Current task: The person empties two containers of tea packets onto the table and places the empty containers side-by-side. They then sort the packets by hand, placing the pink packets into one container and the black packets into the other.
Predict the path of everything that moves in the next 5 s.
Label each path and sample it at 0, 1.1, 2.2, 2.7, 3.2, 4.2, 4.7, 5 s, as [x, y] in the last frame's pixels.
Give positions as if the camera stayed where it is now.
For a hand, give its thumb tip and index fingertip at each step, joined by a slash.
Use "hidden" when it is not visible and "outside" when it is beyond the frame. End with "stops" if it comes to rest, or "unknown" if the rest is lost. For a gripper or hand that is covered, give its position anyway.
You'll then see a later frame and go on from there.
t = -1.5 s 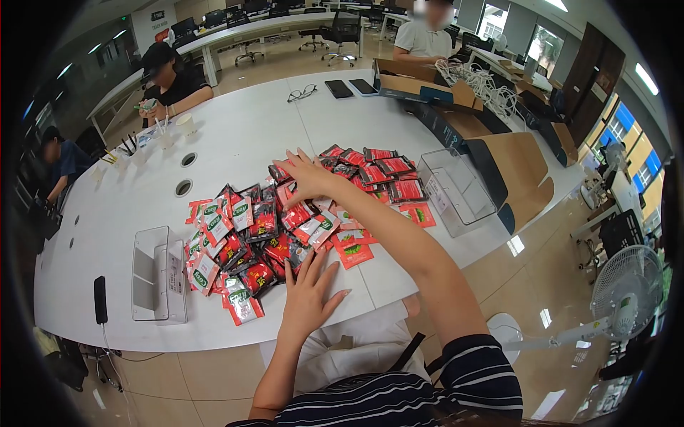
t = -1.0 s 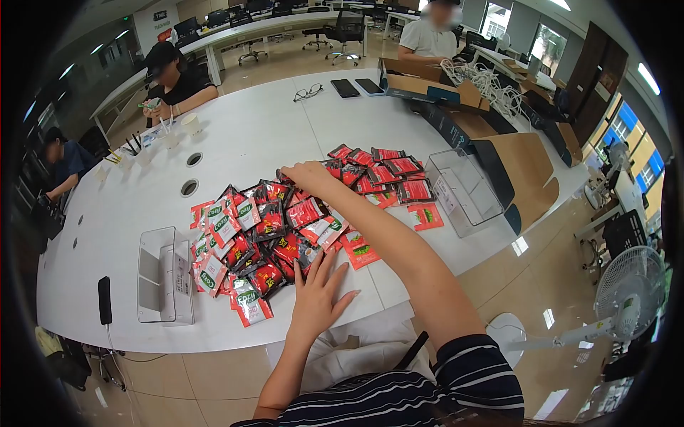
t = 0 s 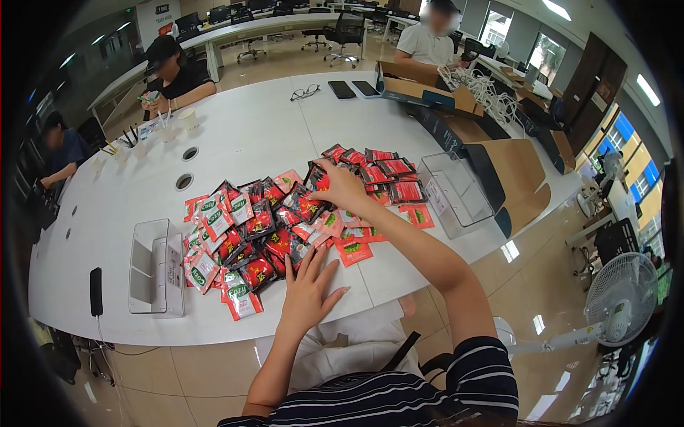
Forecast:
handful of pink and black tea packets: [382, 175] [364, 178] [329, 171] [329, 160] [332, 159] [327, 174] [323, 170] [323, 170]
right hand: [310, 201]/[319, 164] [357, 208]/[341, 166] [364, 178]/[346, 161] [356, 169]/[340, 150] [338, 169]/[336, 164] [345, 188]/[353, 159] [386, 190]/[393, 170] [367, 187]/[376, 167]

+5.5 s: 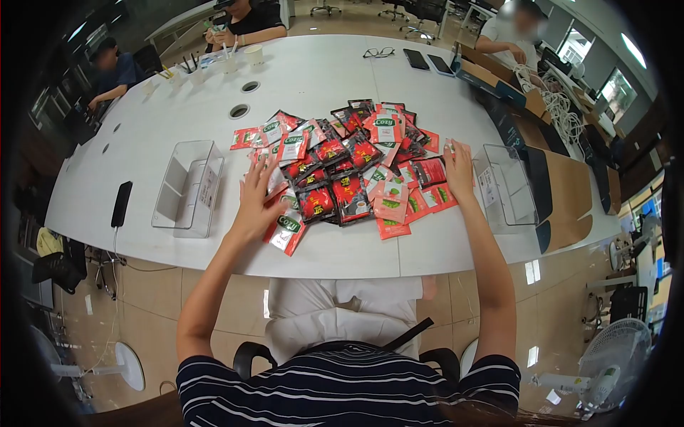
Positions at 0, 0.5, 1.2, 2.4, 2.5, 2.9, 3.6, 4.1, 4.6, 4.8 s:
pile of pink and black tea packets: [344, 169] [349, 163] [352, 163] [358, 151] [355, 151] [350, 154] stops
left hand: [294, 208]/[277, 162] [329, 224]/[315, 160] [275, 134]/[257, 123] [341, 224]/[342, 160] [347, 217]/[347, 161] [341, 210]/[348, 169] stops
right hand: [442, 149]/[450, 139] [416, 143]/[431, 130] [386, 246]/[393, 185] [347, 180]/[348, 135] [339, 180]/[340, 140] [344, 183]/[342, 150] unknown

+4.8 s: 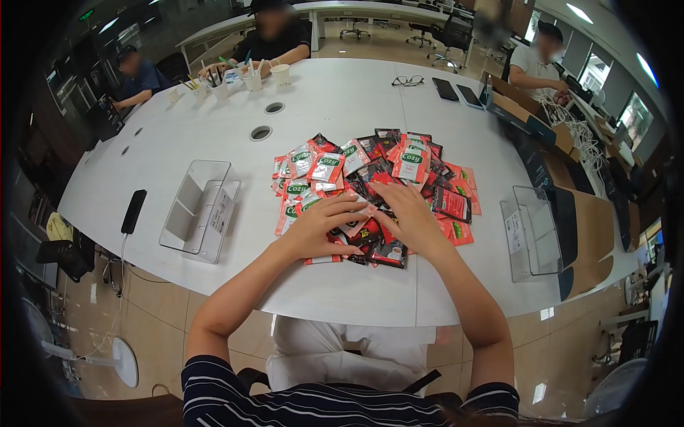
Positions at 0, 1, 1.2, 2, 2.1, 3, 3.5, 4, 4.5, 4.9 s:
clear plastic container: [200, 210] [199, 209] [194, 217] [311, 315] [315, 309] [312, 271] [309, 266] stops
clear plastic container: [532, 233] [534, 235] [534, 239] [463, 298] [453, 299] [440, 270] stops
left hand: [355, 252]/[368, 216] [230, 204]/[219, 184] [225, 215]/[222, 195] [324, 353]/[350, 341] [327, 350]/[352, 338] [326, 318]/[350, 305] [350, 346]/[364, 330] unknown
right hand: [374, 215]/[375, 186] [516, 242]/[525, 232] [522, 259]/[528, 246] [475, 342]/[469, 331] [468, 343]/[460, 333] [454, 317]/[445, 305] [502, 319]/[506, 299] unknown

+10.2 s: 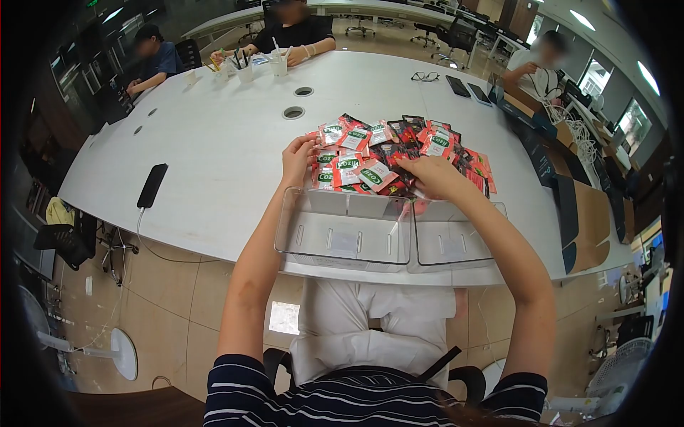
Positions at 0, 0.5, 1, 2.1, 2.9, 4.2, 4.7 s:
black and red tea packet: hidden [410, 151] [442, 137] [419, 239] [480, 227] [430, 207] [429, 207]
black and red tea packet: hidden [410, 152] [444, 140] [425, 258] [404, 289] [413, 325] [412, 317]
black and red tea packet: hidden [410, 154] [444, 144] [418, 274] [402, 313] [398, 339] [399, 338]
left hand: [311, 141]/[315, 137] [311, 140]/[315, 137] [278, 129]/[281, 119] [430, 249]/[438, 232] [410, 296]/[421, 278] [412, 327]/[414, 329] [405, 325]/[409, 324]
right hand: [422, 183]/[403, 161] [435, 158]/[417, 139] [466, 158]/[454, 133] [439, 282]/[456, 247] [479, 245]/[487, 237] [429, 220]/[431, 180] [418, 325]/[432, 323]

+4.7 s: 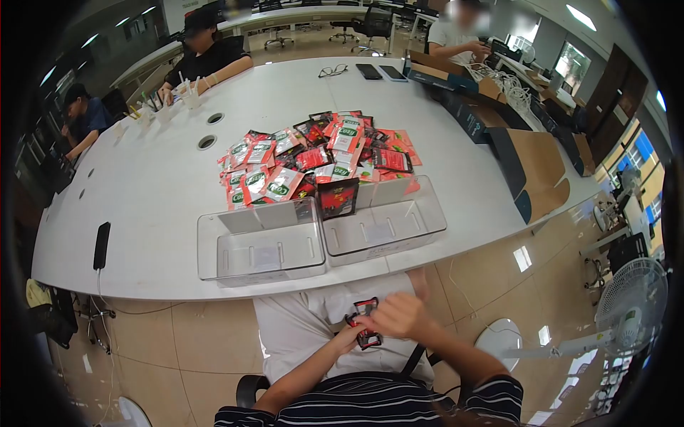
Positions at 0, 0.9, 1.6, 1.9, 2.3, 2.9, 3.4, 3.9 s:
black and red tea packet: [367, 312] [432, 263] [382, 198] [375, 197] stops
black and red tea packet: [367, 335] [370, 325] [366, 327] [366, 328] [363, 326] [370, 328] [396, 305] [409, 296]
left hand: [367, 321]/[372, 319] [376, 318]/[381, 318] [372, 312]/[383, 322] [370, 310]/[383, 320] [368, 307]/[382, 321] [368, 310]/[376, 314] [387, 307]/[388, 289] [391, 315]/[390, 291]
right hand: [364, 321]/[377, 316] [452, 253]/[452, 245] [393, 188]/[394, 179] [377, 198]/[379, 180] [376, 201]/[381, 177] [399, 297]/[407, 294] [407, 287]/[414, 270] [427, 276]/[433, 260]

